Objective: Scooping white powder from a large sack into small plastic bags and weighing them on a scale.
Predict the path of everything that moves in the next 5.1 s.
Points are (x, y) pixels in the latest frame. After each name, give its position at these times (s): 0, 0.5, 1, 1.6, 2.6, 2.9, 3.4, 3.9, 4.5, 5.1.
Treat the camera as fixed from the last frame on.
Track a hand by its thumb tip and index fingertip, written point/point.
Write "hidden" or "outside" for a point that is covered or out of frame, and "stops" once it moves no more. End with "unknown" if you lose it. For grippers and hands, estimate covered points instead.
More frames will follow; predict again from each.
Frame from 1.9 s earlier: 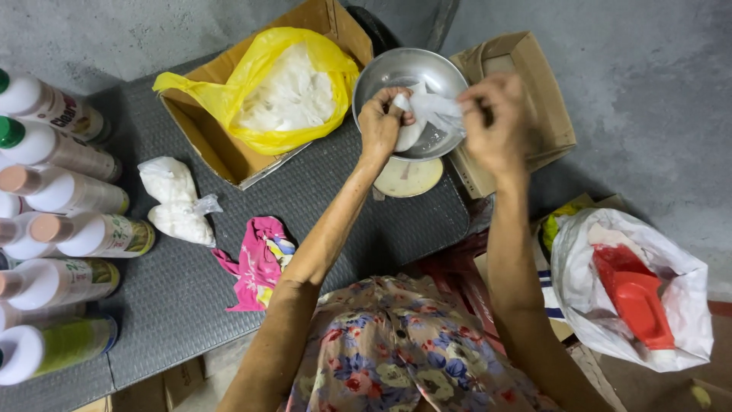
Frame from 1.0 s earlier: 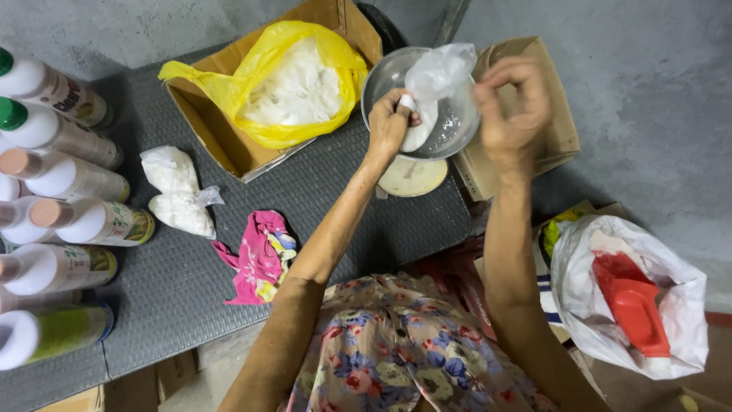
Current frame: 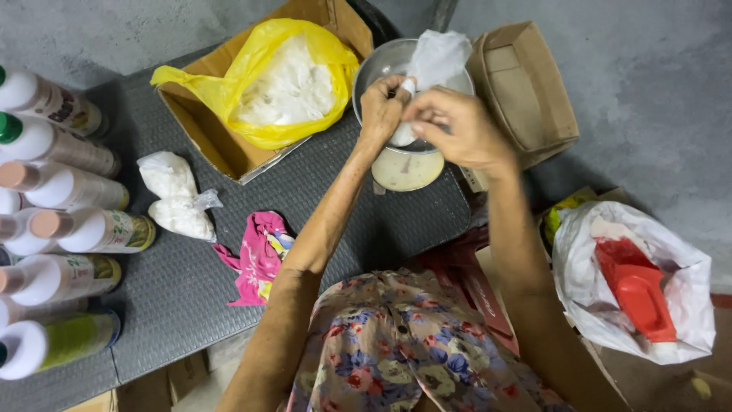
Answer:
small plastic bag of white powder: (407, 119) (418, 121) (414, 136) (423, 131) (422, 136) (427, 135) (424, 136) (424, 137) (439, 118) (414, 128)
left hand: (409, 88)/(410, 84) (414, 93)/(419, 91) (417, 115)/(422, 104) (421, 99)/(421, 100) (422, 100)/(428, 93) (428, 103)/(427, 90) (422, 104)/(428, 102) (426, 106)/(426, 102) (440, 130)/(433, 96) (380, 124)/(384, 112)
right hand: (423, 117)/(417, 110) (432, 94)/(428, 90) (427, 91)/(422, 87) (445, 101)/(446, 100) (433, 104)/(436, 98) (438, 100)/(443, 97) (433, 98)/(437, 93) (429, 102)/(433, 99) (445, 86)/(447, 76) (435, 123)/(446, 82)

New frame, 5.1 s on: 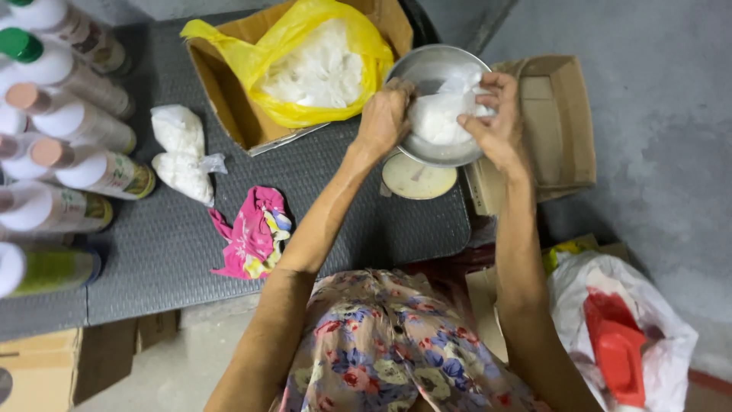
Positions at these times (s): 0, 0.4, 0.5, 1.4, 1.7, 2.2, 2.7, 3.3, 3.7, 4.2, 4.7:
small plastic bag of white powder: (440, 118) (434, 133) (422, 130) (180, 199) (153, 136) (143, 99) (217, 116) stops
open cardboard box: (234, 112) (234, 112) (234, 112) (234, 112) (234, 112) (234, 112) (249, 115) (300, 152) (322, 172) (331, 192) (333, 215)
yellow plastic bag of clear bags: (313, 66) (313, 66) (313, 66) (313, 66) (313, 66) (313, 66) (323, 69) (348, 85) (360, 96) (344, 114) (329, 132)
pink patterned cloth: (254, 233) (254, 233) (254, 233) (254, 233) (254, 233) (254, 233) (254, 233) (254, 233) (277, 228) (179, 219) (177, 229)
left hand: (407, 106)/(413, 95) (402, 120)/(393, 98) (389, 124)/(376, 100) (173, 187)/(184, 190) (151, 146)/(135, 139) (183, 102)/(162, 89) (252, 135)/(220, 113) (337, 228)/(336, 203) (292, 247)/(293, 219) (211, 215)/(188, 200) (334, 165)/(346, 145)
right hand: (463, 117)/(484, 77) (451, 117)/(470, 117) (441, 114)/(459, 116) (202, 185)/(203, 182) (185, 133)/(192, 130) (206, 156)/(198, 146) (288, 154)/(285, 148) (313, 189)/(304, 169) (347, 195)/(329, 185) (359, 209)/(340, 204) (355, 236)/(328, 229)

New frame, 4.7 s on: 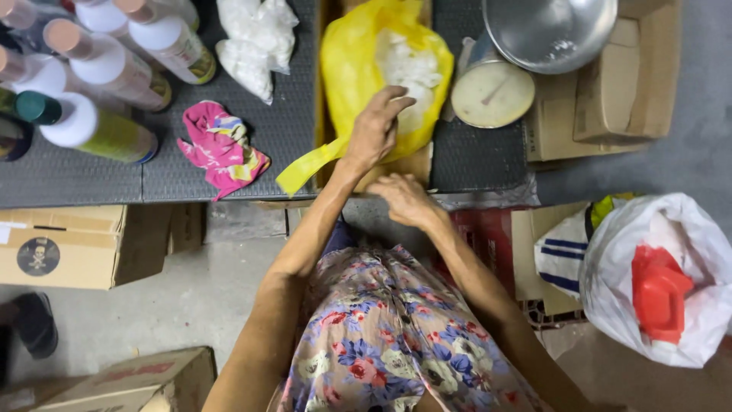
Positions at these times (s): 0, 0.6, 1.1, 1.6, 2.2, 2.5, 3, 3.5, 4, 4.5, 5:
open cardboard box: (375, 174) (359, 196) stops
yellow plastic bag of clear bags: (387, 78) (387, 100) (377, 105) (362, 95) stops
thin clear plastic bag: hidden hidden hidden (360, 106) (409, 87) (420, 63) (356, 96) (381, 85) (404, 101) (453, 140) (534, 230)
left hand: (386, 118)/(405, 96) (389, 138)/(378, 116) (352, 119)/(345, 98) (357, 111)/(361, 107) (372, 114)/(370, 87) (368, 108)/(372, 110) (337, 73)/(354, 71) (366, 105)/(377, 75) (367, 75)/(378, 76) (430, 105)/(437, 111) (520, 196)/(523, 204)
right hand: (392, 200)/(365, 187) (386, 211)/(374, 198) (399, 167)/(391, 161) (375, 117)/(382, 90) (445, 88)/(434, 76) (478, 50)/(471, 41) (386, 102)/(395, 79) (369, 109)/(378, 95) (421, 105)/(418, 107) (509, 161)/(503, 156) (590, 255)/(580, 250)

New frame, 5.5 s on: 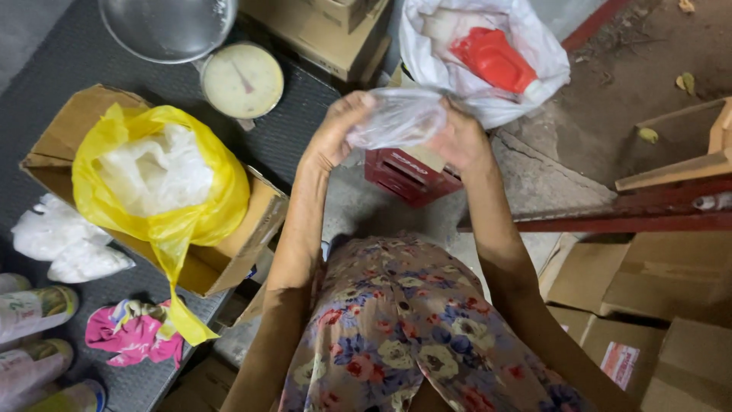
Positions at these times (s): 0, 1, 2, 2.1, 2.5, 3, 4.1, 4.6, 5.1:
thin clear plastic bag: (397, 119) (449, 91) (484, 61) (464, 6) (406, 13) (421, 39) (413, 43) (411, 41) hidden
red plastic scoop: (494, 59) (494, 59) (494, 59) (499, 90) (499, 94) (516, 112) (502, 88) (489, 87) (478, 98)
left hand: (364, 97)/(375, 101) (419, 91)/(423, 87) (473, 29)/(492, 4) outside (463, 47)/(456, 8) (474, 53)/(472, 38) (475, 46)/(472, 27) (469, 46)/(465, 27) (469, 47)/(464, 25)
right hand: (438, 107)/(427, 103) (506, 71)/(494, 64) (522, 77)/(541, 64) (523, 76)/(536, 67) (507, 116)/(531, 92) (537, 123)/(546, 108) (485, 106)/(504, 95) (494, 105)/(512, 98) (495, 112)/(504, 96)

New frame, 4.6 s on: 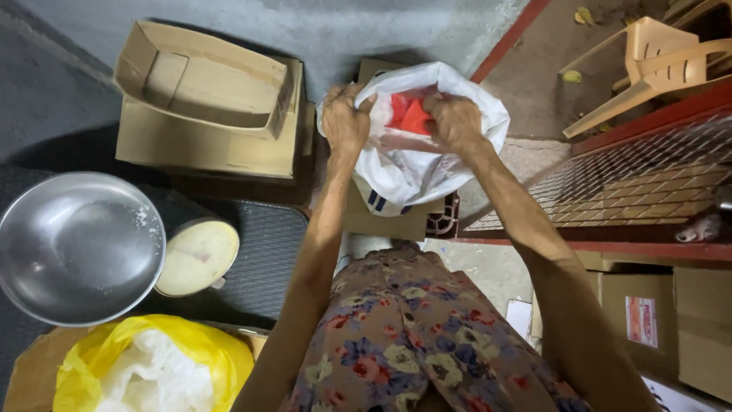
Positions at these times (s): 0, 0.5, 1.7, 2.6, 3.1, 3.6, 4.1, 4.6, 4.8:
thin clear plastic bag: (323, 117) hidden hidden (306, 120) (374, 114) (391, 134) (214, 210) (77, 254) (72, 259)
red plastic scoop: (412, 114) (409, 126) (425, 148) (436, 175) (420, 192) (446, 182) (250, 251) (55, 284) (30, 281)
left hand: (373, 99)/(362, 87) (373, 101)/(359, 86) (369, 102)/(357, 90) (292, 98)/(285, 98) (359, 105)/(359, 93) (376, 162)/(375, 141) (207, 201)/(194, 188) (59, 246)/(42, 242) (54, 251)/(43, 247)
right hand: (420, 132)/(432, 120) (425, 136)/(425, 121) (440, 162)/(447, 152) (450, 180)/(459, 180) (429, 183)/(439, 181) (433, 165)/(440, 164) (315, 181)/(320, 170) (155, 213)/(146, 188) (131, 200)/(106, 190)

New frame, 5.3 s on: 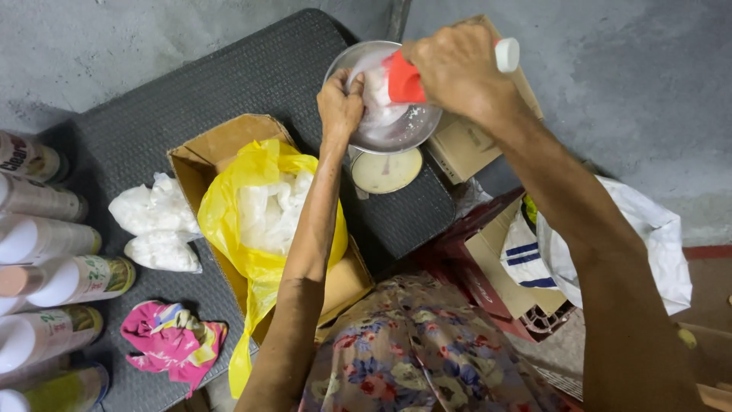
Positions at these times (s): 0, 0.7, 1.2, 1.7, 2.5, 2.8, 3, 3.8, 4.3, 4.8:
thin clear plastic bag: (377, 96) (380, 96) (382, 98) (410, 103) (496, 143) stops
red plastic scoop: (406, 78) (405, 82) (412, 75) (489, 92) (653, 279) (621, 250) (609, 253) (618, 255) (575, 231) (589, 236)
left hand: (360, 74)/(354, 72) (361, 63)/(361, 58) (360, 81)/(355, 71) (374, 69)/(361, 43) (558, 241)/(534, 213) (554, 247)/(528, 226) (537, 242)/(529, 222) (508, 202)/(508, 194) (521, 207)/(530, 208) (508, 186)/(521, 191)
right hand: (429, 63)/(418, 62) (435, 77)/(427, 65) (441, 73)/(421, 55) (518, 118)/(529, 105) (681, 290)/(683, 293) (636, 257)/(631, 248) (643, 263)/(630, 257) (635, 276)/(649, 267) (579, 249)/(593, 240) (594, 250)/(613, 246)

